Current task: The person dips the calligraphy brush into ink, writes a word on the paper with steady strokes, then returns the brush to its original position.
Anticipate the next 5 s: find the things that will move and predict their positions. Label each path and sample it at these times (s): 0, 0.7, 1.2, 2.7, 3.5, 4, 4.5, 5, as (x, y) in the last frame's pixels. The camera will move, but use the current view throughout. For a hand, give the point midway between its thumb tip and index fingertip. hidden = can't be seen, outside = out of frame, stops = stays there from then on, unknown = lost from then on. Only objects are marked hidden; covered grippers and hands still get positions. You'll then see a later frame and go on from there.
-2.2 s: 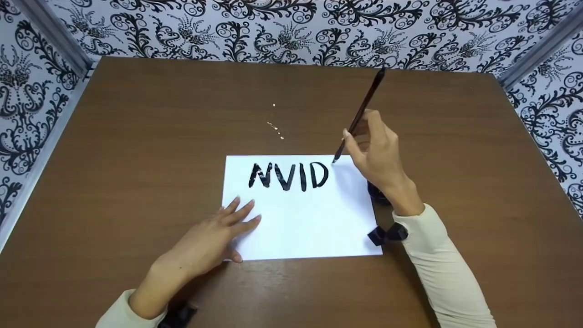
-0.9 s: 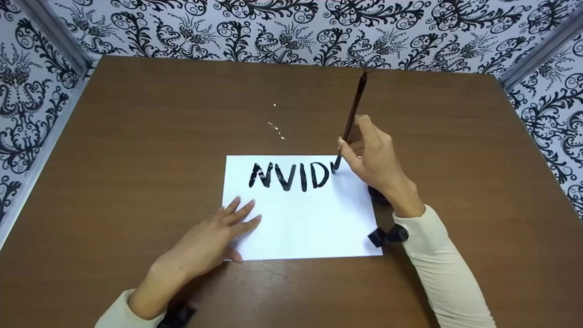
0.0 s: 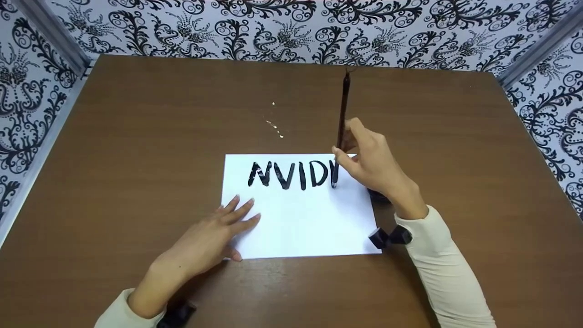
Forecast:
dark brown calligraphy brush: (342, 128) (390, 123) (387, 124) (369, 136) (390, 126) stops
right hand: (339, 145) (377, 136) (377, 135) (363, 150) (377, 141) (381, 133) stops

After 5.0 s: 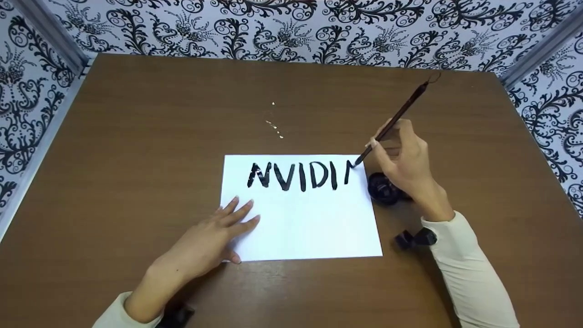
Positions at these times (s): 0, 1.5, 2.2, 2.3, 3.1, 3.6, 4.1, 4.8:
dark brown calligraphy brush: (390, 125) (394, 122) (388, 125) (388, 125) (391, 122) (392, 122) (431, 105) (443, 121)
right hand: (379, 137) (382, 140) (377, 139) (377, 139) (381, 138) (383, 137) (415, 119) (441, 120)

